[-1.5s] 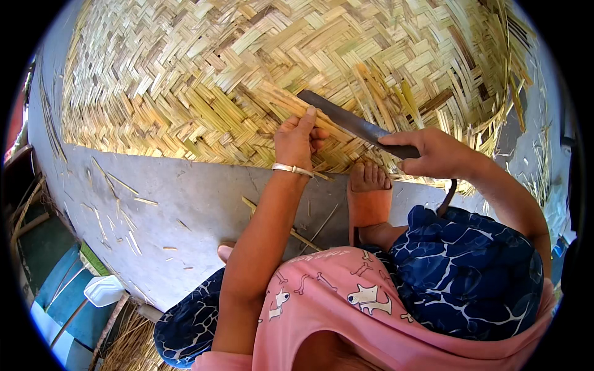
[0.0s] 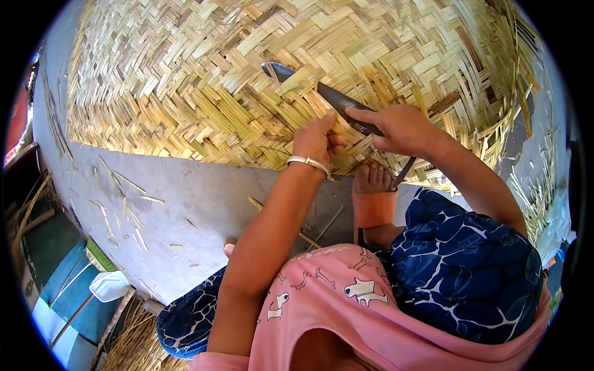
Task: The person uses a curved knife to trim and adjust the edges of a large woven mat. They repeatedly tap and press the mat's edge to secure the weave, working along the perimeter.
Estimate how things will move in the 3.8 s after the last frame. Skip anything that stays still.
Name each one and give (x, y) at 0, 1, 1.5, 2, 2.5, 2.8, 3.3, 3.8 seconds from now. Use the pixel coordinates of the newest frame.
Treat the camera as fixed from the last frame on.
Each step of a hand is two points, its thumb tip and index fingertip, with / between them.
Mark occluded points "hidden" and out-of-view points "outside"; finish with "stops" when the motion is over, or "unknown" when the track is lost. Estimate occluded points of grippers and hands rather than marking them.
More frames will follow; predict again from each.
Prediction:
curved dark metal knife: (345, 105) (330, 93) (330, 93) (351, 106) (361, 112) (420, 126) (362, 166) (332, 147)
left hand: (330, 109)/(332, 122) (348, 126)/(350, 134) (334, 114)/(337, 120) (325, 121)/(316, 116) (346, 159)/(346, 123) (346, 155)/(344, 118) (324, 180)/(314, 151) (295, 159)/(271, 138)
right hand: (379, 139)/(353, 112) (345, 112)/(336, 100) (322, 114)/(319, 97) (394, 150)/(385, 118) (413, 154)/(393, 124) (462, 174)/(446, 143) (403, 170)/(383, 157) (375, 136)/(348, 131)

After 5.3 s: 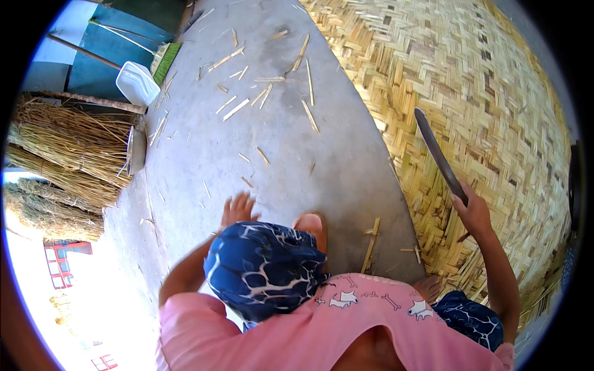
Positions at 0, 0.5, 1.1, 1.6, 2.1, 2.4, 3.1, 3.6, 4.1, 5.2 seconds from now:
curved dark metal knife: (440, 160) (412, 148) (412, 117) (411, 113) (408, 116) (452, 149) (502, 338) (391, 370) outside (511, 278)
left hand: (259, 216)/(254, 199) (269, 250)/(264, 241) (316, 119)/(312, 109) (272, 259)/(258, 247) (277, 283)/(271, 270) (291, 214)/(294, 200) (352, 142)/(361, 134) (358, 210)/(367, 208) (362, 206)/(371, 206) (494, 262)/(495, 263)
right hand: (454, 199)/(460, 182) (432, 188)/(440, 171) (410, 156)/(424, 145) (412, 151)/(424, 141) (412, 150)/(425, 142) (457, 197)/(470, 182) (468, 349)/(471, 351) (377, 364)/(372, 368) outside (484, 296)/(486, 292)

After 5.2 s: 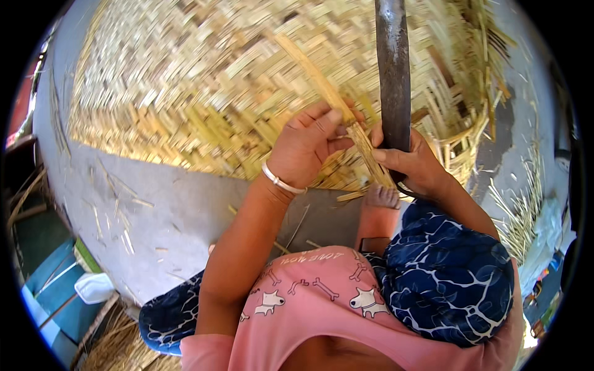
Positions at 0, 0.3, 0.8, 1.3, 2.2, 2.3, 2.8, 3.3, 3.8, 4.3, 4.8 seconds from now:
curved dark metal knife: (395, 83) (361, 111) (348, 106) (345, 106) (331, 122) (317, 135) (325, 129) (325, 142) (325, 136) stops
wide flat pale reed strip: (332, 102) (310, 131) (312, 139) (332, 162) (183, 143) (141, 136) (215, 120) (211, 118) (213, 119) (223, 121) (215, 121)
thin yellow reed sliver: hidden hidden (336, 183) (351, 205) (347, 182) (325, 168) (296, 191) stops
left hand: (332, 112)/(346, 104) (312, 132)/(311, 134) (318, 147)/(324, 145) (341, 184)/(344, 185) (196, 152)/(196, 147) (158, 144)/(160, 140) (237, 129)/(235, 131) (243, 134)/(236, 142) (244, 133)/(237, 142) (253, 138)/(244, 149) (226, 121)/(224, 125)
right hand: (373, 154)/(374, 144) (343, 163)/(344, 155) (332, 152)/(336, 152) (328, 144)/(330, 140) (334, 180)/(337, 175) (330, 196)/(333, 191) (323, 180)/(326, 182) (325, 187)/(329, 189) (325, 179)/(327, 182) stops

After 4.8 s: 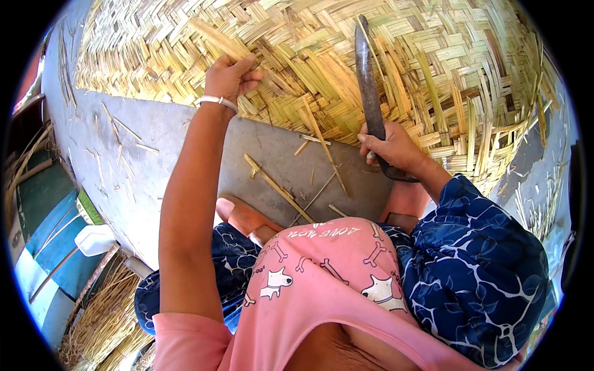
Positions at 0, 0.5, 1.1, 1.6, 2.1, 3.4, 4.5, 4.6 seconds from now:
curved dark metal knife: (369, 88) (370, 90) (370, 88) (371, 88) (370, 87) (371, 88) (375, 126) (375, 126)
wide flat pale reed strip: (239, 56) (264, 40) (241, 54) (232, 69) (230, 70) (254, 51) (299, 106) (299, 106)
left hand: (254, 56)/(250, 60) (275, 49)/(272, 51) (253, 57)/(252, 62) (241, 65)/(242, 69) (244, 72)/(244, 74) (267, 56)/(266, 58) (277, 121)/(270, 118) (276, 123)/(268, 119)
right hand: (361, 136)/(362, 139) (362, 135)/(364, 140) (362, 137)/(364, 141) (362, 138)/(365, 141) (362, 137)/(364, 141) (362, 136)/(364, 139) (330, 85)/(333, 75) (328, 85)/(331, 77)

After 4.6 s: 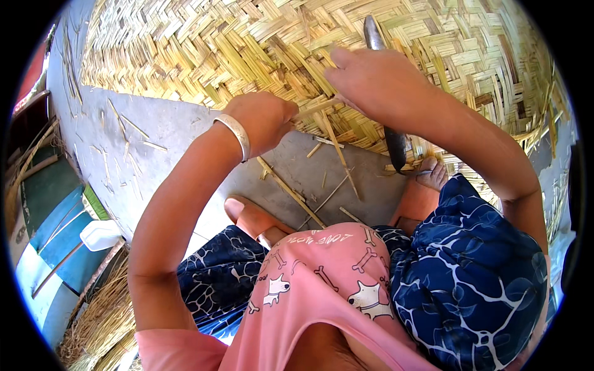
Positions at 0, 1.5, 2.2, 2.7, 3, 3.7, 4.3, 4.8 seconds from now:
curved dark metal knife: (392, 133) (392, 133) (392, 133) (389, 92) (382, 89) (360, 82) (343, 63) (327, 75)
wide flat pale reed strip: (314, 109) (287, 58) (270, 48) (268, 57) (271, 62) (267, 61) (265, 55) (267, 56)
left hand: (290, 125)/(281, 121) (297, 105)/(296, 102) (263, 33)/(261, 39) (271, 44)/(266, 53) (282, 57)/(274, 68) (270, 56)/(272, 66) stops
right hand: (344, 88)/(348, 79) (292, 80)/(296, 76) (301, 77)/(302, 63) (400, 161)/(409, 120) (398, 154)/(405, 120) (390, 126)/(372, 108) (410, 101)/(396, 78) (382, 95)/(363, 76)

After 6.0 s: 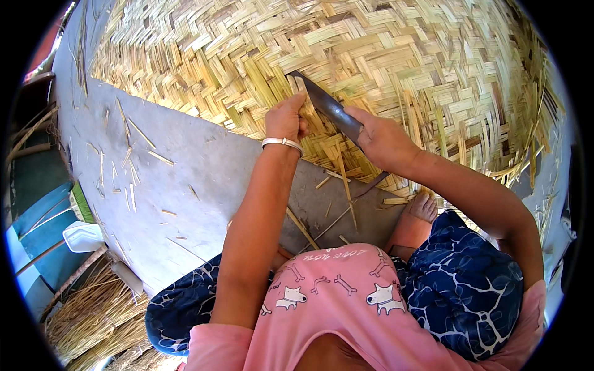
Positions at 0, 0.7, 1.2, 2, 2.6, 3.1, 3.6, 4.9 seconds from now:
curved dark metal knife: (336, 113) (332, 105) (383, 87) (422, 136) (483, 132) (469, 145) (468, 152) (487, 128)
wide flat pale reed strip: (299, 93) (300, 97) (310, 117) hidden hidden hidden hidden hidden
left hand: (301, 92)/(303, 103) (309, 96)/(286, 107) (273, 79)/(272, 93) (345, 66)/(333, 72) (411, 165)/(431, 139) (419, 170)/(433, 147) (419, 171)/(436, 145) (414, 153)/(431, 130)
right hand: (362, 130)/(348, 109) (362, 145)/(345, 114) (424, 175)/(413, 127) (439, 203)/(440, 166) (493, 184)/(505, 157) (471, 176)/(479, 151) (468, 178)/(477, 154) (494, 189)/(504, 153)

